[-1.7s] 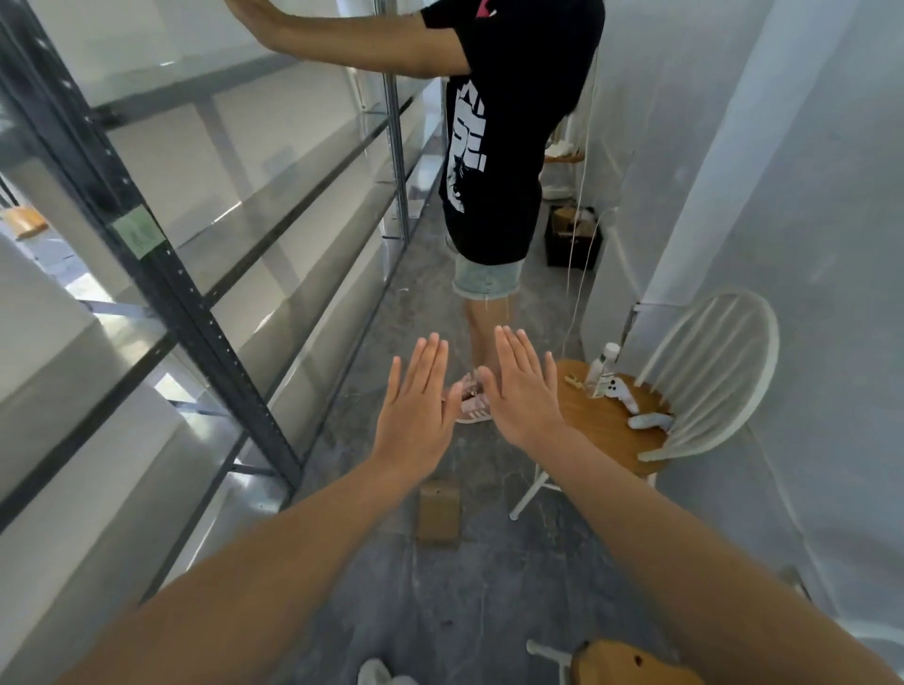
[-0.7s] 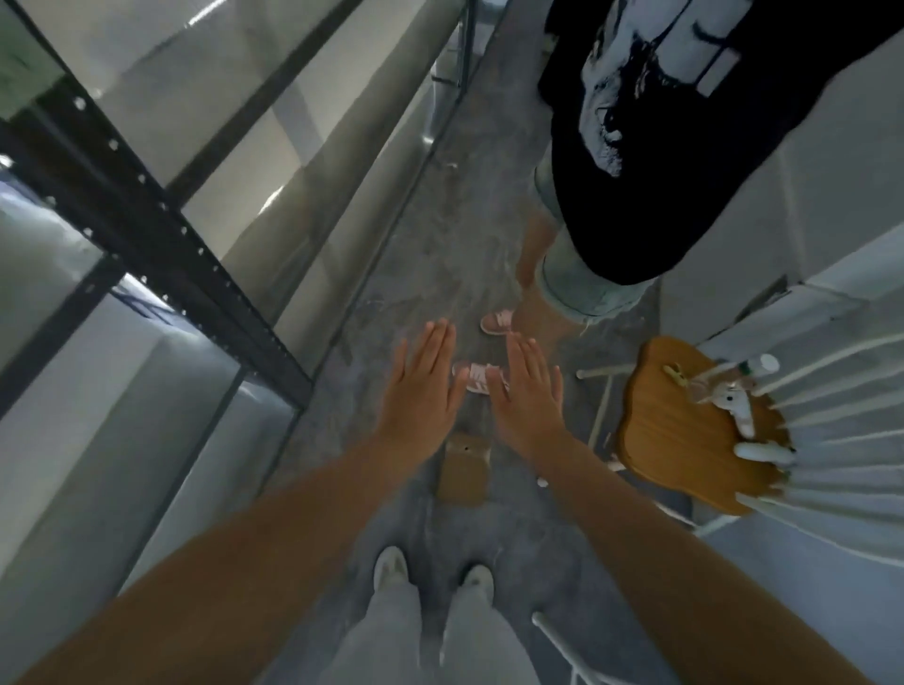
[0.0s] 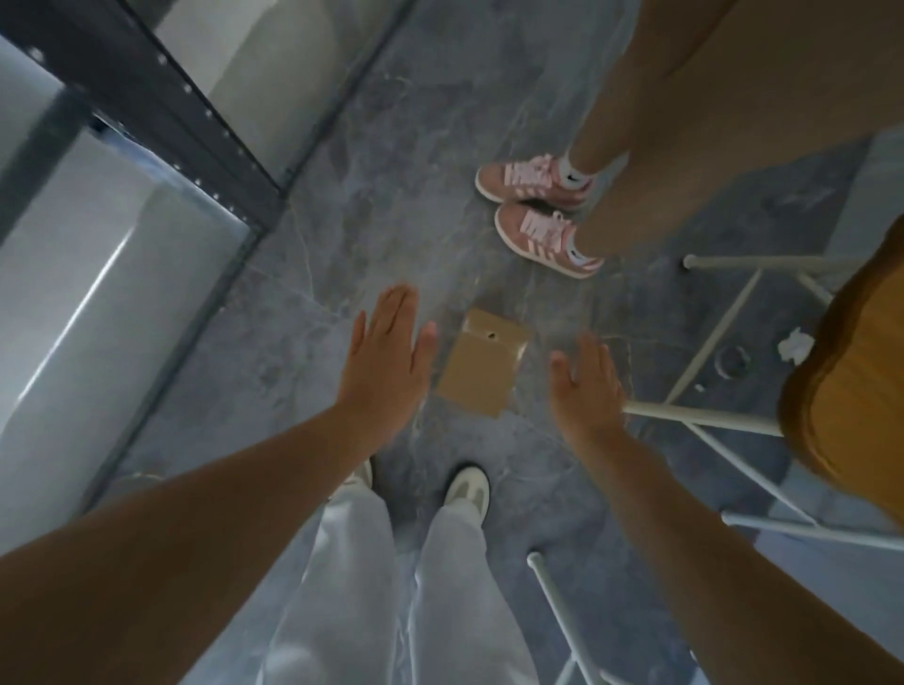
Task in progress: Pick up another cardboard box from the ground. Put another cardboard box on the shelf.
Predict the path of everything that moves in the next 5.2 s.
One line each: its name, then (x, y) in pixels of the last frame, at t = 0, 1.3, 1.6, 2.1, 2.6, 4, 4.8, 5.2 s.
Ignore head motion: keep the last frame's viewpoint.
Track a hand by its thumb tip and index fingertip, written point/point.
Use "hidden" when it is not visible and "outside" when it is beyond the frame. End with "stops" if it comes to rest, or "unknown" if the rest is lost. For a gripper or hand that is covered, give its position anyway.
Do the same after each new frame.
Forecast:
brown cardboard box with green note: (483, 363) (447, 316) (352, 199) hidden hidden hidden hidden hidden
left hand: (425, 324)/(408, 284) (394, 290)/(400, 286) (254, 172)/(274, 169) unknown
right hand: (560, 353)/(585, 327) (488, 294)/(475, 314) (429, 138)/(396, 166) unknown

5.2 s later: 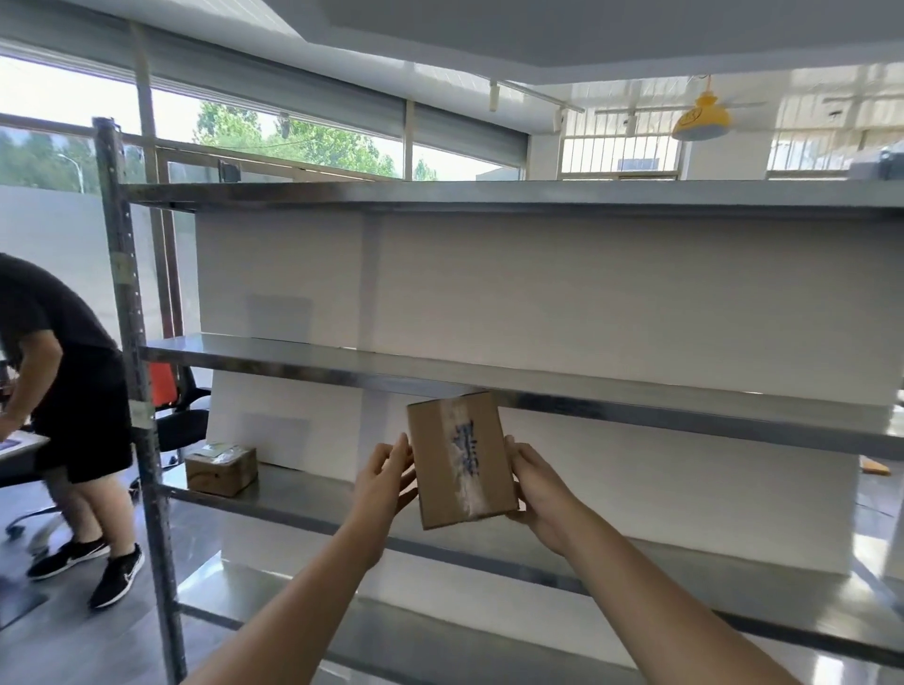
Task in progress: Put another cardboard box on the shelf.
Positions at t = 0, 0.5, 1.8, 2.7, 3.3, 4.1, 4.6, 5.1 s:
brown cardboard box with green note: (462, 459) (489, 455) (517, 416) (547, 445) (566, 424) (536, 423) (535, 442) (554, 425)
left hand: (404, 440)/(415, 460) (444, 421)/(444, 444) (462, 427)/(458, 403) (507, 476)/(488, 428) (509, 412)/(511, 410) (473, 413)/(485, 403) (462, 414)/(469, 419) (499, 401)/(505, 403)
right hand: (504, 436)/(487, 455) (540, 432)/(517, 447) (560, 441)/(567, 424) (618, 421)/(612, 425) (631, 440)/(638, 428) (628, 425)/(624, 424) (619, 423)/(588, 460) (614, 425)/(574, 424)

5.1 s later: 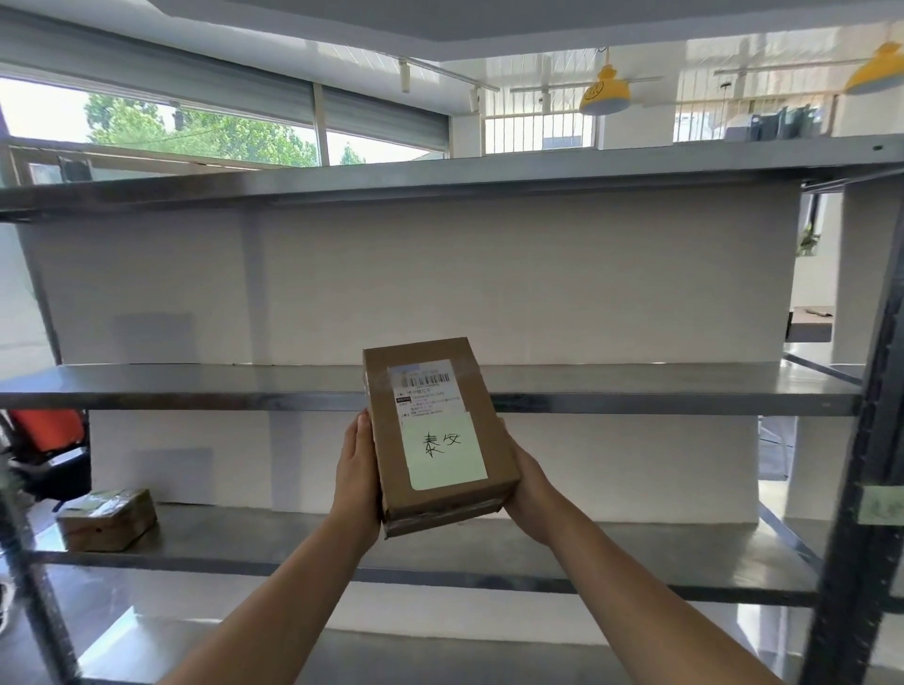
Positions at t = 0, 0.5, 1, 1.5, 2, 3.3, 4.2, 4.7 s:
brown cardboard box with green note: (436, 435) (391, 417) (239, 484) outside outside outside outside outside
left hand: (372, 417)/(386, 416) (332, 407)/(364, 413) (152, 479)/(198, 482) outside outside outside outside outside
right hand: (499, 426)/(459, 430) (447, 402)/(411, 413) (297, 453)/(264, 470) (9, 505)/outside outside outside outside outside

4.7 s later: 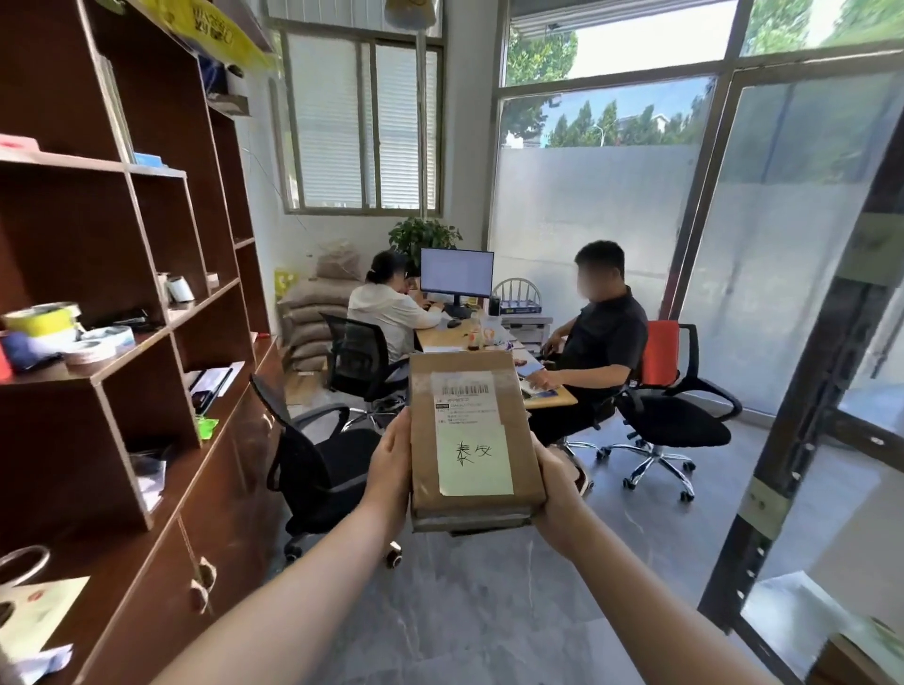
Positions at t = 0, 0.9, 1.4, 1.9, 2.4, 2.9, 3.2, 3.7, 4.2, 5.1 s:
brown cardboard box with green note: (473, 439) (536, 379) (572, 359) (609, 364) (708, 379) (751, 395) (764, 412) (799, 411) (859, 403) outside
left hand: (415, 410)/(430, 413) (495, 353)/(500, 358) (535, 332)/(545, 342) (575, 336)/(585, 336) (665, 333)/(689, 345) (702, 341)/(733, 352) (711, 352)/(743, 366) (742, 350)/(778, 360) (794, 344)/(808, 363) outside
right hand: (522, 430)/(496, 430) (569, 371)/(552, 375) (606, 359)/(589, 355) (652, 374)/(640, 357) (766, 386)/(750, 372) (824, 421)/(821, 399) (832, 438)/(843, 422) (875, 442)/(887, 420) outside outside

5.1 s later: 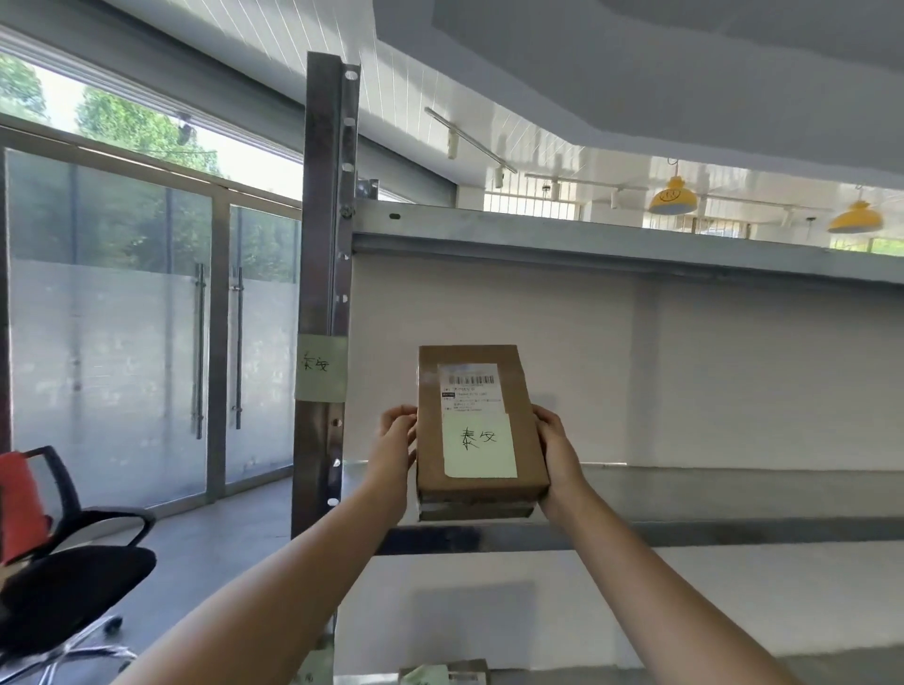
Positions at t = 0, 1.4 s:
brown cardboard box with green note: (479, 431) (453, 464)
left hand: (414, 421)/(420, 415) (409, 452)/(412, 442)
right hand: (527, 415)/(518, 407) (500, 445)/(475, 452)

